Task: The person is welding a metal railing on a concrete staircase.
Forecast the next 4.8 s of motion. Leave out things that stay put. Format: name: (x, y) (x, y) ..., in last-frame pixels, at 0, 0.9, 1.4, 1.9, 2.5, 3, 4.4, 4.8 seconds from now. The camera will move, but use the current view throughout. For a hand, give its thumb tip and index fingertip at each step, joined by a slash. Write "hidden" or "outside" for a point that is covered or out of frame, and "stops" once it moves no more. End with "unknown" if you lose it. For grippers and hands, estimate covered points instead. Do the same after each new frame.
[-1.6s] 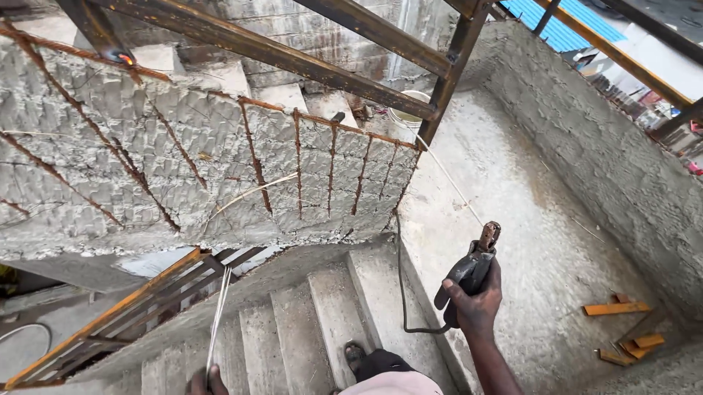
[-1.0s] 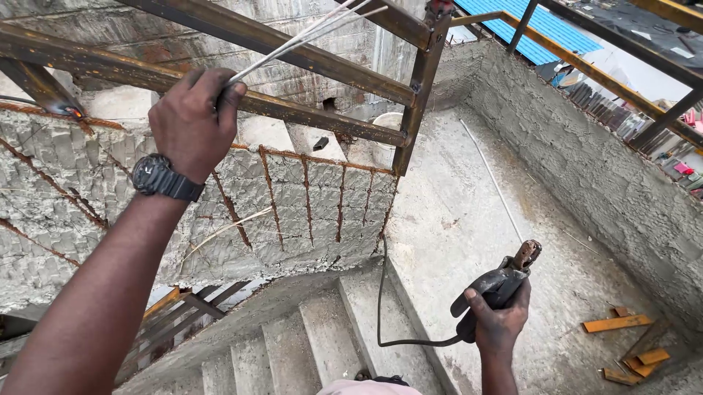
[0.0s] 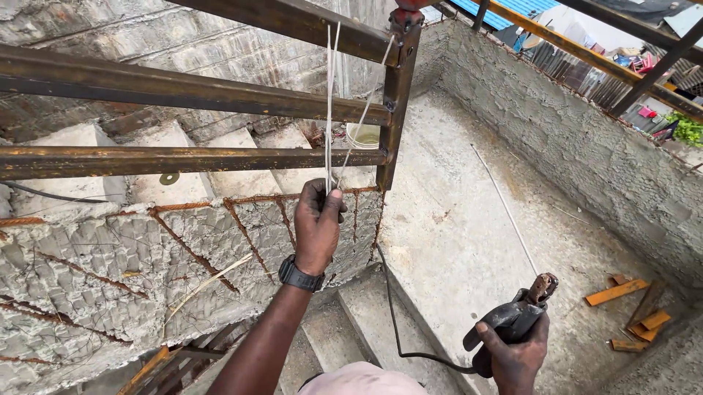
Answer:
black electrode holder with electrode: (512, 321) (472, 331) (483, 331) (467, 323) (470, 328) (464, 324) (447, 282) (432, 261)
bunch of welding rods: (331, 115) (316, 143) (328, 129) (331, 137) (342, 153) (336, 156) (338, 137) (337, 131)
thin bent filler rod: (366, 110) (361, 112) (370, 107) (376, 113) (380, 121) (376, 120) (371, 108) (370, 106)
left hand: (339, 191)/(337, 189) (357, 177)/(352, 180) (367, 159)/(361, 158) (372, 167)/(369, 165) (372, 179)/(369, 183) (370, 179)/(367, 183) (360, 161)/(358, 164) (361, 157)/(356, 167)
right hand: (478, 322)/(516, 303) (444, 334)/(477, 313) (454, 333)/(492, 315) (438, 330)/(476, 308) (443, 331)/(478, 312) (435, 329)/(470, 308) (408, 297)/(454, 268) (392, 280)/(438, 245)

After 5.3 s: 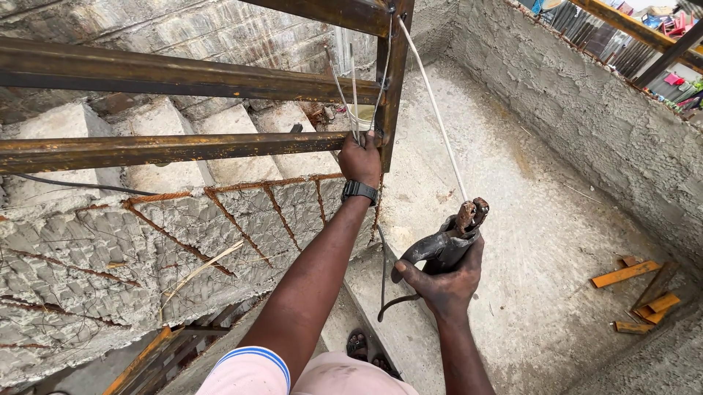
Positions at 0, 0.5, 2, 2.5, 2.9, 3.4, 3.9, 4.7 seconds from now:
black electrode holder with electrode: (447, 247) (436, 241) (424, 237) (424, 240) (423, 237) (426, 236) (424, 238) (428, 234)
bunch of welding rods: (349, 99) (343, 93) (341, 86) stops
right hand: (400, 266)/(455, 228) (389, 258)/(443, 218) (374, 254)/(439, 212) (373, 256)/(435, 213) (372, 255)/(431, 214) (377, 254)/(430, 218) stops

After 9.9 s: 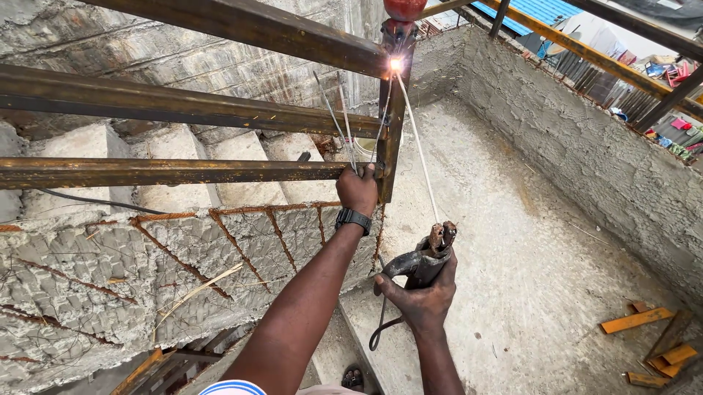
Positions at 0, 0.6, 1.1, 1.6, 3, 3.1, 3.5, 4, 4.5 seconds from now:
black electrode holder with electrode: (428, 263) (430, 263) (450, 263) (491, 245) (490, 273) (472, 276) (444, 259) (401, 260) (400, 254)
bunch of welding rods: (342, 123) (344, 120) (347, 123) (355, 130) (235, 298) (268, 283) (319, 171) (348, 142) (344, 141)
left hand: (372, 166)/(366, 175) (373, 165)/(369, 174) (374, 168)/(368, 175) (377, 170)/(369, 177) (275, 327)/(267, 343) (295, 307)/(288, 325) (348, 202)/(343, 203) (371, 180)/(368, 180) (364, 177)/(362, 178)
right hand: (377, 278)/(429, 245) (384, 278)/(438, 244) (431, 279)/(455, 237) (484, 252)/(487, 214) (467, 277)/(489, 253) (440, 285)/(472, 253) (399, 274)/(436, 244) (358, 272)/(398, 251) (356, 266)/(397, 241)

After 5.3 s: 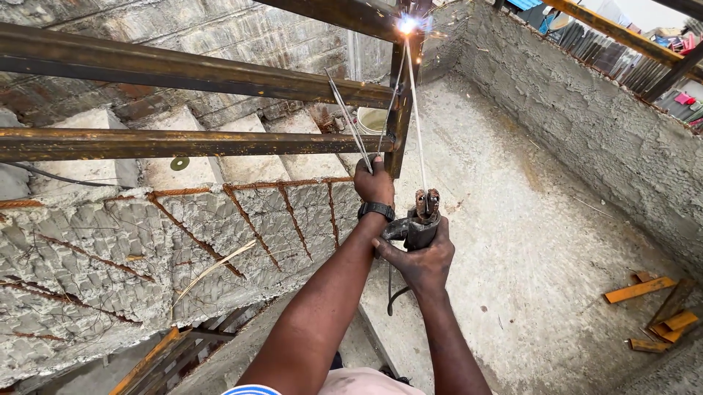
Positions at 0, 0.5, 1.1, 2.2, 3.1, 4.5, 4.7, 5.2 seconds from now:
black electrode holder with electrode: (421, 227) (438, 229) (440, 224) (435, 223) stops
bunch of welding rods: (350, 122) (348, 120) (352, 111) (354, 111) stops
left hand: (377, 158)/(377, 160) (379, 151)/(377, 155) (378, 145)/(374, 154) stops
right hand: (376, 242)/(416, 218) (393, 243)/(435, 218) (398, 241)/(434, 216) (393, 241)/(431, 213) stops

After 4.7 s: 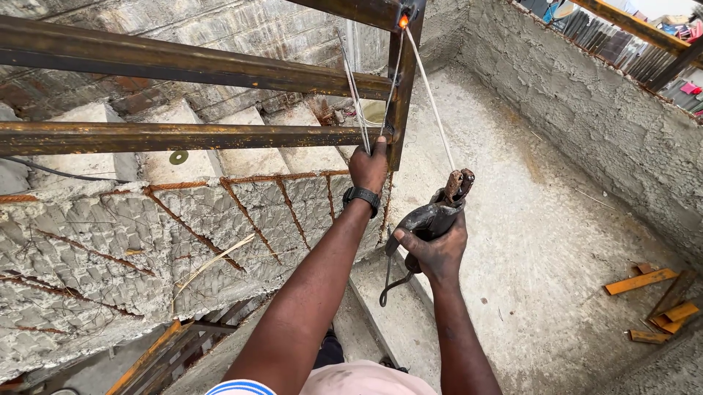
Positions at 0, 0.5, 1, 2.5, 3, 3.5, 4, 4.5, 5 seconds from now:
black electrode holder with electrode: (439, 214) (437, 215) (439, 215) (421, 217) (427, 210) (428, 211) (431, 212) (430, 210) (441, 213)
bunch of welding rods: (356, 100) (356, 100) (356, 101) (370, 107) (372, 105) (373, 107) (371, 107) (371, 107) (367, 99)
right hand: (397, 231)/(434, 205) (396, 232)/(431, 205) (396, 232)/(433, 205) (382, 231)/(427, 203) (381, 227)/(427, 199) (382, 228)/(428, 200) (385, 228)/(431, 201) (383, 228)/(429, 199) (394, 226)/(435, 197)

